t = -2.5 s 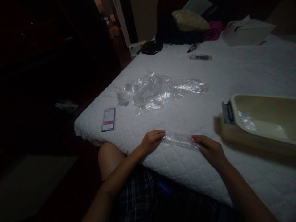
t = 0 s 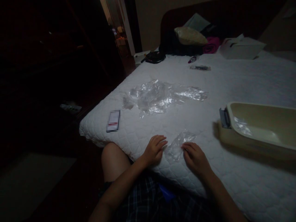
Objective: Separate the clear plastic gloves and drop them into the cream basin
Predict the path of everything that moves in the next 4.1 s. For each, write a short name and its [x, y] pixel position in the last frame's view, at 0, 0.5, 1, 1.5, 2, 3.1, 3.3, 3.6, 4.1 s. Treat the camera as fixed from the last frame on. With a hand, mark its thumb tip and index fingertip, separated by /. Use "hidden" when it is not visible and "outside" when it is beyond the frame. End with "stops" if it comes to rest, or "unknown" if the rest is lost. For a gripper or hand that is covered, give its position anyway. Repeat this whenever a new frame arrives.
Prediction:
clear plastic glove: [178, 147] [178, 149] [177, 148] [179, 140] [178, 139] [179, 140] [177, 139] [176, 141] [175, 136]
left hand: [163, 149]/[169, 142] [172, 151]/[174, 149] [173, 148]/[174, 146] [174, 141]/[173, 141] [174, 140]/[173, 137] [173, 143]/[175, 140] [173, 143]/[175, 140] [176, 147]/[175, 136] [173, 138]/[170, 135]
right hand: [185, 151]/[180, 147] [186, 151]/[181, 147] [184, 153]/[182, 147] [182, 145]/[185, 141] [183, 140]/[181, 139] [187, 144]/[183, 137] [184, 150]/[178, 142] [184, 142]/[181, 140] [180, 134]/[180, 132]

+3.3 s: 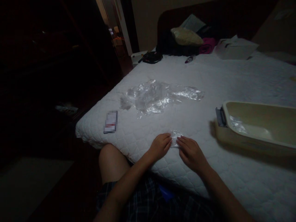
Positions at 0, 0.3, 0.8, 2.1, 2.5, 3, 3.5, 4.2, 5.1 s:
clear plastic glove: [176, 139] [175, 141] [173, 136] [249, 118] [233, 123] [224, 123] [229, 123] [238, 122] [238, 122]
left hand: [171, 143]/[174, 140] [174, 147]/[173, 136] [171, 138]/[168, 135] [170, 139]/[169, 138] [170, 138]/[169, 138] [171, 139]/[170, 141] [172, 139]/[172, 142] [151, 131]/[150, 125] [151, 132]/[151, 125]
right hand: [182, 150]/[177, 142] [182, 142]/[179, 140] [179, 135]/[179, 132] [255, 116]/[262, 116] [238, 121]/[239, 119] [228, 127]/[220, 125] [222, 104]/[217, 103] [171, 129]/[172, 124] [147, 104]/[147, 107]

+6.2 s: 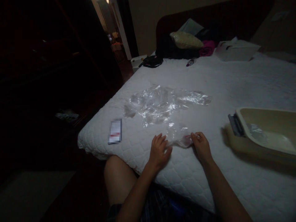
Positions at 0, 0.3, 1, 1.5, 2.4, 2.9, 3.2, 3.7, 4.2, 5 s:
clear plastic glove: [179, 136] [183, 139] [177, 142] [174, 150] [173, 155] [174, 153] [180, 154] [180, 156] [180, 157] [186, 157]
left hand: [171, 148]/[170, 142] [179, 147]/[179, 146] [164, 137]/[166, 139] [166, 139]/[171, 143] [171, 141]/[173, 140] [167, 138]/[171, 140] [168, 139]/[170, 140] [167, 140]/[168, 134] [170, 140]/[170, 140] [167, 141]/[169, 142]
right hand: [190, 134]/[193, 137] [191, 136]/[193, 140] [194, 137]/[195, 134] [180, 144]/[180, 138] [186, 137]/[183, 143] [185, 140]/[186, 136] [197, 134]/[196, 137] [195, 134]/[194, 139] [194, 134]/[192, 137] [200, 143]/[197, 143]

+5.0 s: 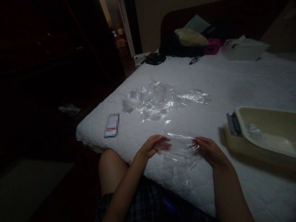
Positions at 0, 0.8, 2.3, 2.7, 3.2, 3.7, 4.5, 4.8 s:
clear plastic glove: [180, 154] [185, 152] [180, 151] [178, 145] [179, 145] [179, 146] [180, 149] [180, 149]
left hand: [162, 138]/[164, 139] [163, 140]/[167, 136] [156, 144]/[159, 142] [152, 139]/[154, 138] [151, 138]/[151, 137] [156, 143]/[161, 138] [161, 143]/[164, 142] [162, 142]/[164, 143]
right hand: [195, 140]/[193, 141] [198, 132]/[195, 131] [198, 144]/[196, 137] [176, 149]/[173, 144] [155, 155]/[154, 155] [160, 147]/[157, 146] [172, 140]/[174, 135] [175, 140]/[176, 135]

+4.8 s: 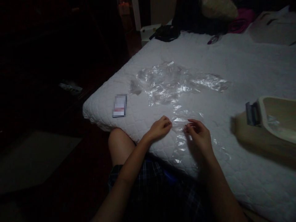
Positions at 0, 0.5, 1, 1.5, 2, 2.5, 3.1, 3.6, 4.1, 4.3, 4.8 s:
left hand: [172, 126]/[173, 127] [177, 127]/[173, 124] [176, 128]/[176, 125] [174, 131]/[175, 130] [174, 130]/[176, 127] [174, 130]/[176, 127] [176, 137]/[179, 135] [176, 142]/[179, 141] [180, 140]/[181, 136] stops
right hand: [187, 124]/[188, 120] [189, 126]/[188, 121] [183, 130]/[180, 128] [186, 129]/[184, 128] [188, 133]/[184, 129] [177, 161]/[174, 155] [184, 159]/[177, 155] [189, 144]/[186, 142] [188, 131]/[188, 127] [189, 131]/[191, 126] [189, 131]/[191, 129]

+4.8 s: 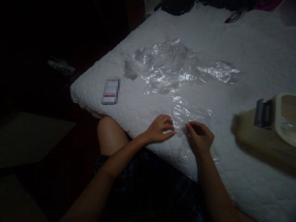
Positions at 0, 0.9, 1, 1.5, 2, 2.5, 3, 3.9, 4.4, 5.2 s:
left hand: [176, 133]/[175, 131] [175, 128]/[172, 130] [175, 128]/[172, 130] [176, 126]/[171, 130] [175, 125]/[171, 129] [175, 125]/[172, 129] [176, 130]/[176, 129] [172, 130]/[178, 127] [174, 136]/[176, 138] [179, 145]/[183, 144]
right hand: [186, 125]/[188, 123] [189, 125]/[191, 126] [188, 125]/[189, 125] [187, 123]/[187, 121] [183, 131]/[181, 124] [177, 128]/[177, 122] [178, 129]/[177, 122] [185, 126]/[184, 126] [213, 135]/[205, 132] [195, 153]/[194, 146]

